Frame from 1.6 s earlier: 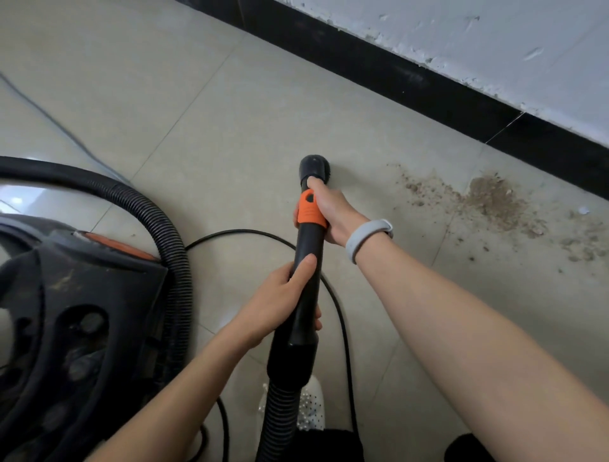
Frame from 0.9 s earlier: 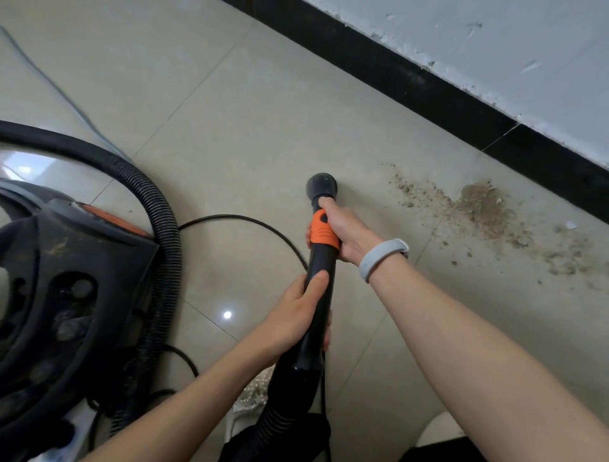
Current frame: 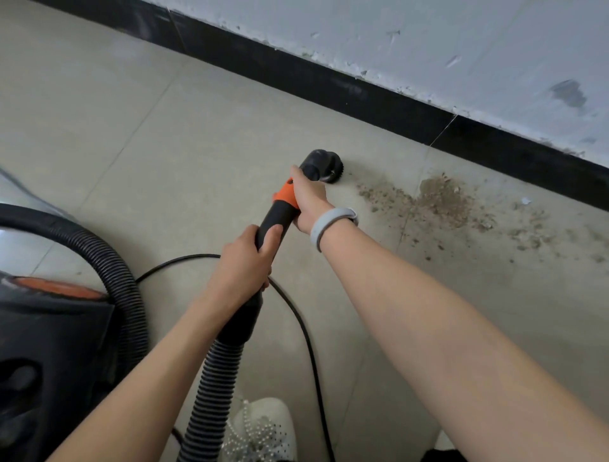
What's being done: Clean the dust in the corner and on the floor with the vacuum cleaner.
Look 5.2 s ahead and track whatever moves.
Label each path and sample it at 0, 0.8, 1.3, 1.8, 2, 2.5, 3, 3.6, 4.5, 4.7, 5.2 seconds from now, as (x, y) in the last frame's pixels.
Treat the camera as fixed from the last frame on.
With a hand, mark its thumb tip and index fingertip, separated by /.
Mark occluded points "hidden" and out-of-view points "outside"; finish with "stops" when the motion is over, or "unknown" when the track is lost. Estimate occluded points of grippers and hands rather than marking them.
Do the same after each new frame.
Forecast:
black and orange vacuum wand with hose: (279, 218) (322, 245) (330, 279) (334, 339) (316, 323) (310, 328) (373, 375) (346, 403) (370, 336) (362, 321) (361, 283)
left hand: (276, 224)/(266, 248) (322, 255)/(303, 273) (327, 291)/(314, 307) (339, 359)/(322, 374) (326, 340)/(310, 356) (323, 353)/(310, 362) (382, 408)/(358, 396) (360, 435)/(336, 426) (371, 365)/(359, 392) (365, 347)/(352, 373) (369, 305)/(356, 328)
right hand: (286, 173)/(285, 187) (333, 210)/(328, 224) (340, 239)/(337, 255) (336, 294)/(337, 309) (312, 278)/(316, 292) (300, 279)/(304, 300) (377, 322)/(374, 344) (344, 350)/(344, 370) (368, 288)/(367, 303) (352, 280)/(356, 295) (357, 237)/(364, 243)

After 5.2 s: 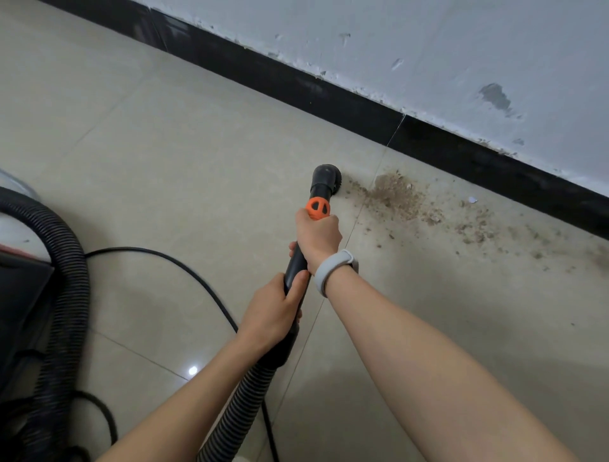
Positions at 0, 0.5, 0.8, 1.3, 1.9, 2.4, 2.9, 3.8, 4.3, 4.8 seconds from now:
black and orange vacuum wand with hose: (303, 253) (323, 260) (318, 242) (342, 253) (313, 297) (255, 289) (239, 380) (354, 323) (357, 296) (427, 313)
left hand: (304, 269)/(295, 296) (321, 276)/(312, 301) (315, 261)/(313, 285) (338, 268)/(334, 301) (312, 314)/(306, 362) (259, 307)/(266, 346) (230, 412)/outside (348, 342)/(337, 373) (352, 309)/(342, 348) (421, 324)/(398, 352)
right hand: (302, 211)/(310, 220) (324, 221)/(334, 224) (320, 200)/(328, 206) (343, 213)/(345, 221) (314, 251)/(318, 256) (239, 244)/(246, 248) (234, 322)/(246, 328) (363, 276)/(365, 283) (369, 253)/(377, 264) (439, 277)/(436, 284)

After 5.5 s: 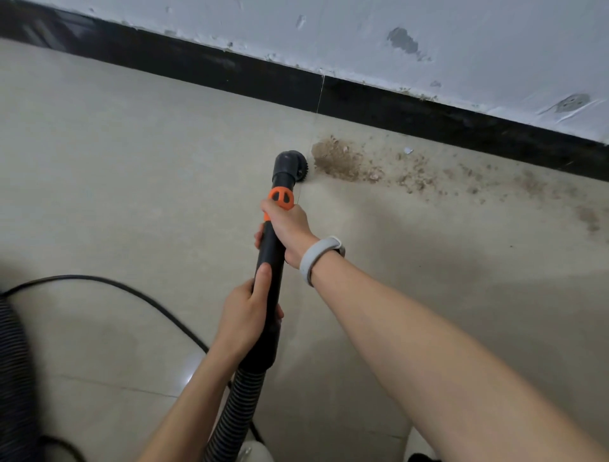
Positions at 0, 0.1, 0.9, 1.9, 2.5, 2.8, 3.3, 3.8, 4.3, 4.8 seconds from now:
black and orange vacuum wand with hose: (273, 245) (275, 245) (302, 237) (416, 241) (339, 196) (294, 209) (277, 207) (279, 222) (296, 187) (290, 222)
left hand: (263, 262)/(280, 305) (265, 262)/(281, 306) (295, 252)/(303, 292) (407, 252)/(392, 282) (333, 206)/(327, 252) (286, 222)/(284, 264) (269, 217)/(270, 256) (269, 233)/(274, 271) (287, 197)/(291, 239) (279, 232)/(284, 274)
right hand: (259, 212)/(266, 217) (262, 213)/(268, 217) (296, 204)/(299, 208) (416, 211)/(419, 218) (345, 158)/(338, 164) (295, 174)/(297, 176) (274, 173)/(277, 177) (277, 184)/(282, 187) (296, 160)/(298, 163) (290, 187)/(292, 189)

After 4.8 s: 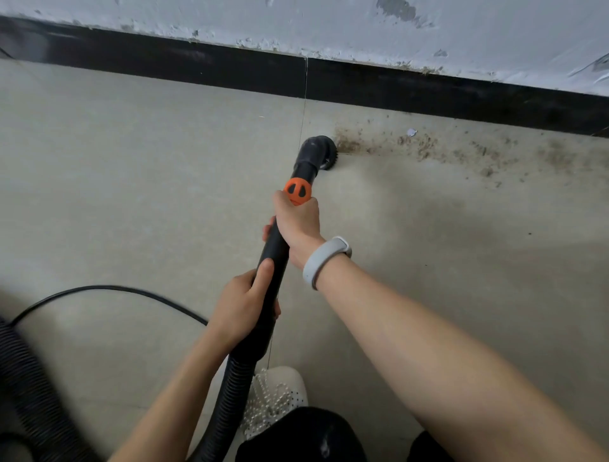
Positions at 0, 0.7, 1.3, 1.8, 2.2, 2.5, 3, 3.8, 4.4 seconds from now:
black and orange vacuum wand with hose: (279, 241) (289, 205) (281, 188) (319, 197) (356, 199) (387, 200) (434, 191) (329, 192) (251, 182)
left hand: (267, 256)/(276, 299) (279, 220)/(286, 260) (274, 206)/(287, 242) (313, 210)/(312, 243) (348, 212)/(341, 241) (379, 212)/(367, 238) (426, 201)/(402, 224) (320, 207)/(312, 237) (247, 200)/(258, 231)
right hand: (276, 201)/(280, 201) (282, 169)/(286, 174) (271, 151)/(276, 154) (316, 157)/(319, 163) (356, 159)/(358, 168) (390, 161)/(393, 171) (444, 155)/(439, 165) (323, 152)/(328, 163) (234, 149)/(239, 156)

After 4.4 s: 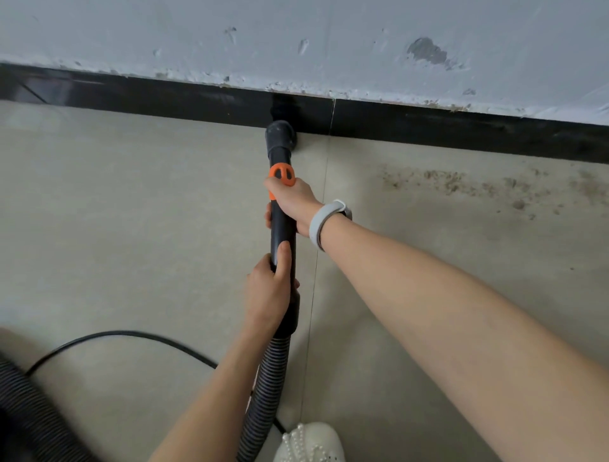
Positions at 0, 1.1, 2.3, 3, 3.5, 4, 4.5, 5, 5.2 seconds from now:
black and orange vacuum wand with hose: (283, 223) (263, 235) (350, 271) (363, 279) (378, 244) (390, 236) (416, 267) (413, 233) (420, 242)
left hand: (280, 242)/(289, 273) (261, 256)/(275, 287) (340, 287)/(339, 324) (353, 296)/(347, 333) (372, 257)/(364, 298) (382, 247)/(369, 284) (405, 278)/(388, 311) (405, 245)/(389, 279) (417, 254)/(402, 291)
right hand: (265, 189)/(271, 197) (243, 202)/(249, 208) (350, 229)/(353, 231) (365, 238)/(368, 242) (380, 208)/(380, 212) (390, 199)/(394, 209) (421, 229)/(423, 240) (415, 196)/(417, 206) (427, 205)/(422, 210)

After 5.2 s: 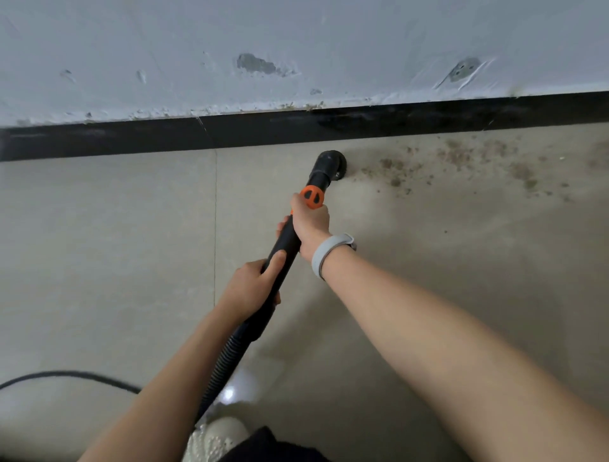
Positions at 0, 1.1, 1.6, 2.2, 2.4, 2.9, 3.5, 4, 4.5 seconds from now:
black and orange vacuum wand with hose: (289, 237) (351, 235) (351, 229) (403, 215) (422, 209) (440, 204) (353, 252) (319, 322) (318, 389)
left hand: (281, 249)/(278, 285) (351, 249)/(360, 287) (351, 244)/(349, 275) (401, 228)/(385, 256) (422, 221)/(403, 249) (440, 215)/(419, 244) (351, 266)/(340, 293) (318, 343)/(312, 373) (321, 406)/(319, 442)
right hand: (291, 202)/(292, 206) (343, 204)/(341, 205) (340, 198)/(344, 202) (398, 185)/(400, 193) (420, 179)/(423, 186) (437, 173)/(436, 182) (343, 221)/(349, 229) (307, 264)/(314, 279) (317, 325)/(316, 336)

